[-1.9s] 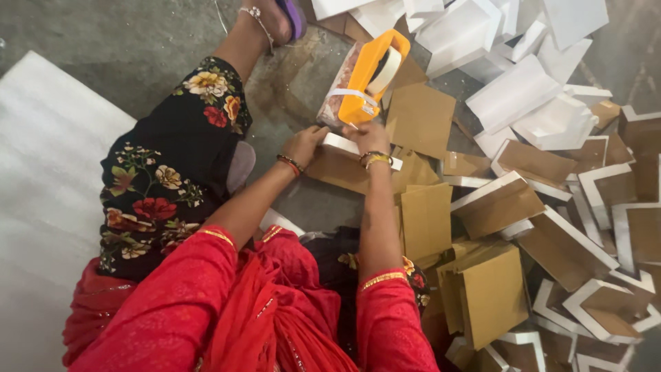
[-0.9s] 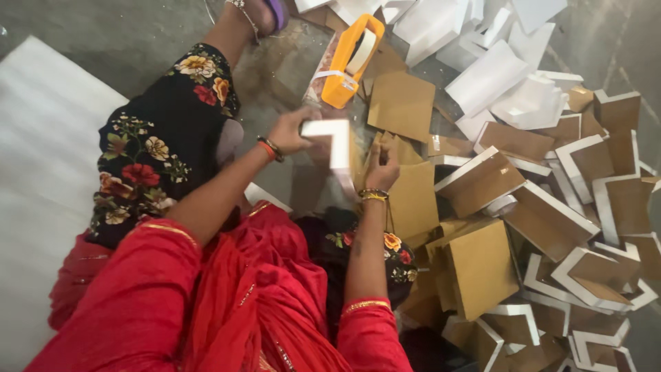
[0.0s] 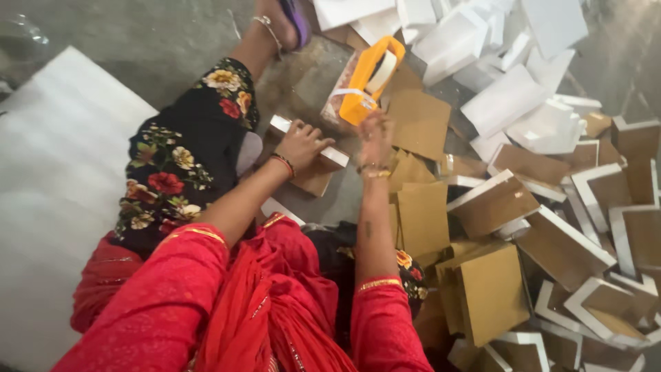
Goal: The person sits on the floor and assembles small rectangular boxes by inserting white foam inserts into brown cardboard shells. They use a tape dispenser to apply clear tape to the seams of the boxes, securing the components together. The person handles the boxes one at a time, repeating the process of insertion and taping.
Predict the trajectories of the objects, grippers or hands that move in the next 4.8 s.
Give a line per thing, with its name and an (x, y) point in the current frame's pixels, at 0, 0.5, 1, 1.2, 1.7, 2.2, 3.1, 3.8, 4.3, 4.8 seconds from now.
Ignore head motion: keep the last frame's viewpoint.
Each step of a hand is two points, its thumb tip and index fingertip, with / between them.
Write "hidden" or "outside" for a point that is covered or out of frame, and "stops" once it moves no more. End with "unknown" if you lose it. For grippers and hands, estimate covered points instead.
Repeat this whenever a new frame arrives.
taped foam and cardboard corner piece: (306, 155) (306, 149) (305, 150) (308, 150) (309, 156) (315, 156) (337, 181) (332, 180) (528, 255) (595, 311)
left hand: (319, 149)/(330, 141) (327, 142)/(337, 135) (323, 137)/(335, 135) (324, 137)/(336, 135) (326, 156)/(339, 154) (322, 165)/(341, 167) (307, 155)/(320, 142) (300, 160)/(315, 141) (288, 162)/(290, 151) (284, 166)/(286, 155)
right hand: (374, 122)/(377, 118) (364, 146)/(360, 153) (335, 165)/(354, 155) (349, 139)/(356, 131) (346, 161)/(344, 159) (352, 169)/(347, 165) (367, 188)/(368, 183) (342, 189)/(356, 184) (520, 281)/(517, 259) (441, 331)/(429, 306)

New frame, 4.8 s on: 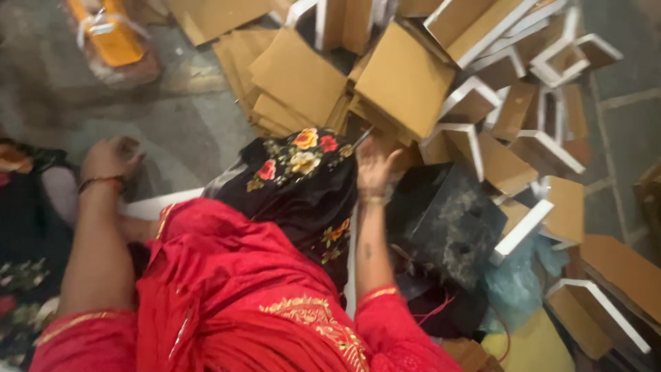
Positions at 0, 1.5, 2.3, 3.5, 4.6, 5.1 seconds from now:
stack of brown cardboard sheets: (404, 79) (384, 91) (406, 89) (160, 104) (147, 103) (168, 116)
left hand: (143, 157)/(134, 146) (167, 104)/(161, 94) (156, 98)/(141, 81) (141, 154)/(73, 92) (135, 146)/(57, 91) (135, 127)/(101, 115)
right hand: (402, 152)/(380, 141) (411, 119)/(395, 106) (422, 127)/(402, 105) (226, 128)/(216, 104) (209, 130)/(203, 111) (213, 99)/(212, 100)

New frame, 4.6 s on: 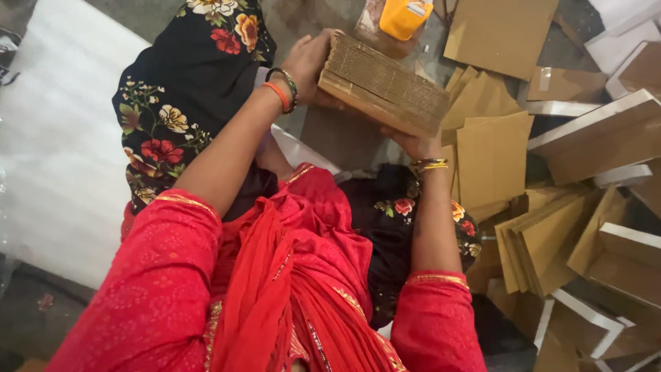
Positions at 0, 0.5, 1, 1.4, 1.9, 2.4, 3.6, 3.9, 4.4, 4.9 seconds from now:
stack of brown cardboard sheets: (382, 88) (380, 105) (396, 94) (389, 88) (395, 90) (366, 51) (356, 101) stops
left hand: (342, 108)/(343, 27) (354, 93)/(333, 55) (350, 115)/(349, 43) (344, 111)/(348, 38) (354, 109)/(349, 57) (339, 92)/(341, 85) (374, 153)/(375, 160) outside outside outside
right hand: (384, 132)/(393, 114) (416, 119)/(409, 114) (399, 139)/(406, 128) (389, 131)/(398, 118) (392, 134)/(400, 122) (429, 122)/(424, 91) (390, 121)/(427, 101) (411, 102)/(422, 91) (408, 99)/(413, 94) (439, 94)/(443, 91)

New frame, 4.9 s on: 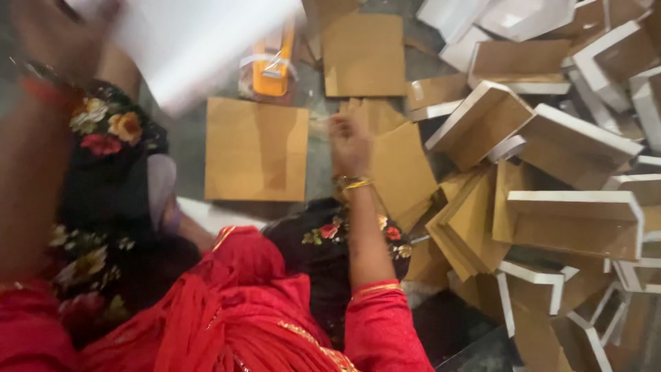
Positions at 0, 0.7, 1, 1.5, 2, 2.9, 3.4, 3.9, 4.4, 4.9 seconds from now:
white L-shaped foam insert: (201, 41) (257, 170) (262, 172) (267, 171) (304, 157) (297, 169) (283, 167) (277, 161) (281, 168) (283, 162)
folded brown cardboard liner: (398, 168) (372, 172) (383, 168) (376, 162) (256, 191) (273, 204) (262, 203) (259, 201) (263, 209) (269, 201)
single brown cardboard sheet: hidden hidden hidden hidden (254, 147) (268, 151) (250, 160) (250, 163) (255, 168) (261, 160)
left hand: (120, 11)/outside (223, 170)/(216, 143) (224, 171)/(220, 147) (232, 158)/(224, 138) (251, 163)/(255, 152) (230, 131)/(222, 110) (253, 184)/(246, 161) (221, 183)/(212, 150) (227, 207)/(237, 174) (228, 199)/(234, 176)
right hand: (334, 125)/(337, 121) (347, 168)/(364, 148) (394, 160)/(399, 158) (380, 184)/(385, 165) (259, 213)/(245, 184) (295, 181)/(295, 169) (282, 175)/(275, 153) (297, 186)/(300, 163) (287, 205)/(288, 155) (299, 191)/(302, 169)

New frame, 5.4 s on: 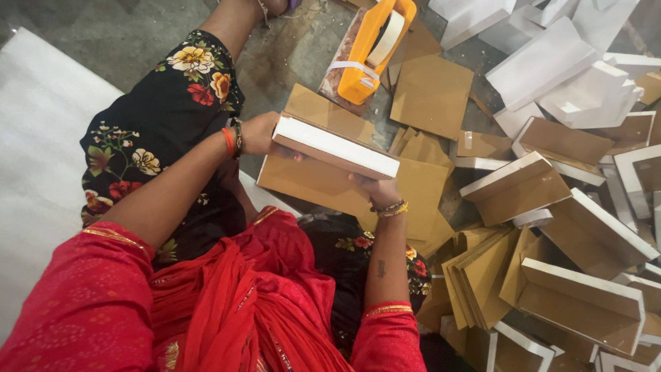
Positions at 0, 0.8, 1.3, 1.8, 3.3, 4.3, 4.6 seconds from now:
white L-shaped foam insert: (335, 151) (335, 147) (336, 143) (342, 122) (453, 249) stops
folded brown cardboard liner: (320, 179) (320, 176) (320, 172) (338, 153) (437, 301) stops
single brown cardboard sheet: (336, 136) (335, 132) (339, 127) (345, 94) (452, 129) stops
left hand: (295, 161)/(305, 142) (295, 159)/(306, 140) (298, 153)/(309, 110) (299, 136)/(304, 119) (62, 108)/(95, 71) unknown
right hand: (352, 177)/(359, 158) (351, 175)/(359, 161) (351, 167)/(357, 156) (421, 148)/(433, 140) (481, 301)/(526, 308) (377, 264)/(398, 255) (369, 263)/(385, 255)

